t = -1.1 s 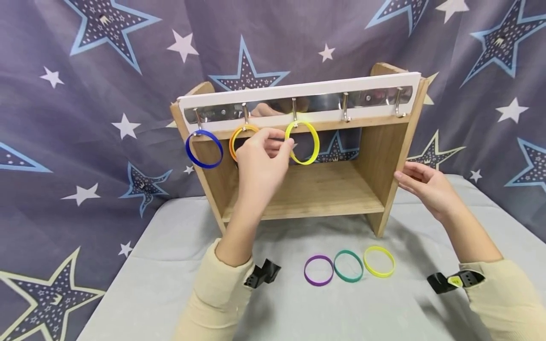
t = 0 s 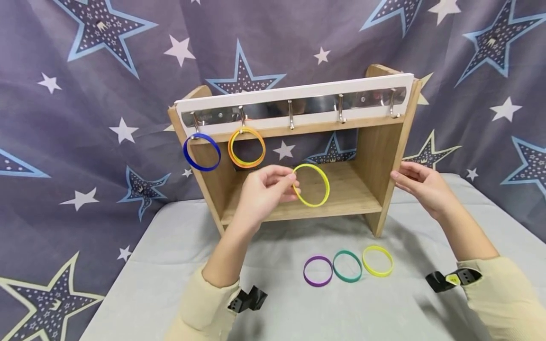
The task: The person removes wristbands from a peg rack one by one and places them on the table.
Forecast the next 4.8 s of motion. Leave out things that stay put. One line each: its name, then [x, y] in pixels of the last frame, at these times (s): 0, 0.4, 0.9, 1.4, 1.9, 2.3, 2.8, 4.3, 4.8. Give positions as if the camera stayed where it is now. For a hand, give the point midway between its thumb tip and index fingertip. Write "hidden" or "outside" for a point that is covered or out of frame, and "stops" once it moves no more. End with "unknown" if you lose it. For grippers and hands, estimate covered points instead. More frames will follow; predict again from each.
yellow wristband: [311, 185] [302, 211] [297, 239] [289, 255] [288, 268] stops
left hand: [290, 176] [285, 201] [280, 230] [274, 246] [275, 260] [275, 262] [267, 243] [227, 159] [227, 150]

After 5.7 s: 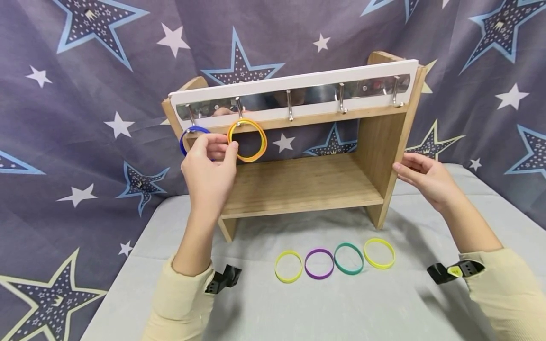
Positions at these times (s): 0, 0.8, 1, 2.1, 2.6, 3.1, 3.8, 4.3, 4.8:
orange wristband: [247, 140] [250, 139] [249, 135] [257, 145] [278, 173] [290, 195] [288, 217] [279, 236] [268, 247]
left hand: [226, 141] [229, 140] [229, 139] [236, 139] [259, 161] [273, 183] [273, 206] [265, 222] [255, 235]

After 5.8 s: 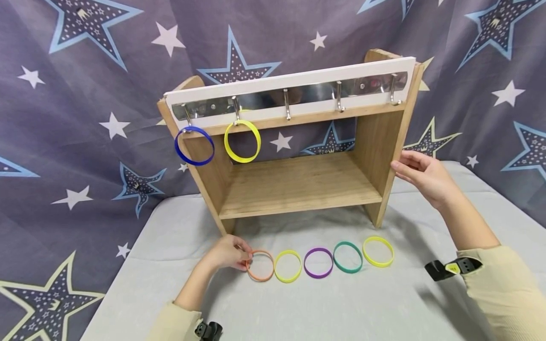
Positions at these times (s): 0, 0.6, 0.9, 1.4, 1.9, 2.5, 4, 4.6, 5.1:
yellow wristband: [242, 141] [242, 141] [242, 141] [242, 141] [242, 141] [242, 141] [246, 142] [248, 138] [256, 160]
left hand: [247, 256] [244, 257] [242, 250] [244, 228] [244, 206] [237, 182] [227, 140] [229, 138] [235, 156]

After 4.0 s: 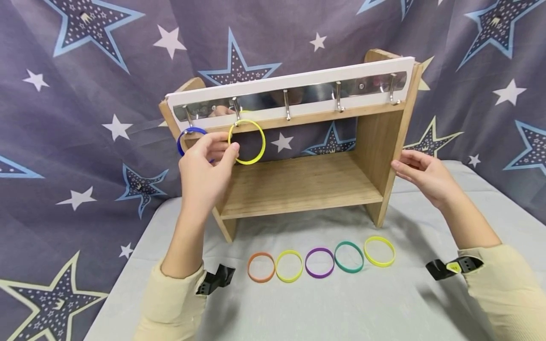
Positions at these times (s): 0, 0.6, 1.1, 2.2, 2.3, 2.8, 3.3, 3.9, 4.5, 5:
yellow wristband: [247, 142] [249, 139] [256, 161] [236, 226] [234, 231] [230, 247] [232, 264] stops
left hand: [228, 141] [230, 139] [236, 156] [220, 218] [218, 222] [215, 242] [220, 259] [217, 255] [210, 230] [205, 201]

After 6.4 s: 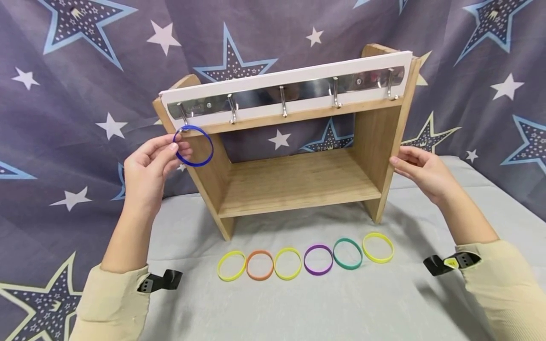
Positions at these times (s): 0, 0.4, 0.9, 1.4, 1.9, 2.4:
blue wristband: [194, 146] [197, 145] [194, 148] [197, 184] [204, 235] hidden
left hand: [176, 142] [179, 148] [174, 152] [176, 181] [188, 227] unknown

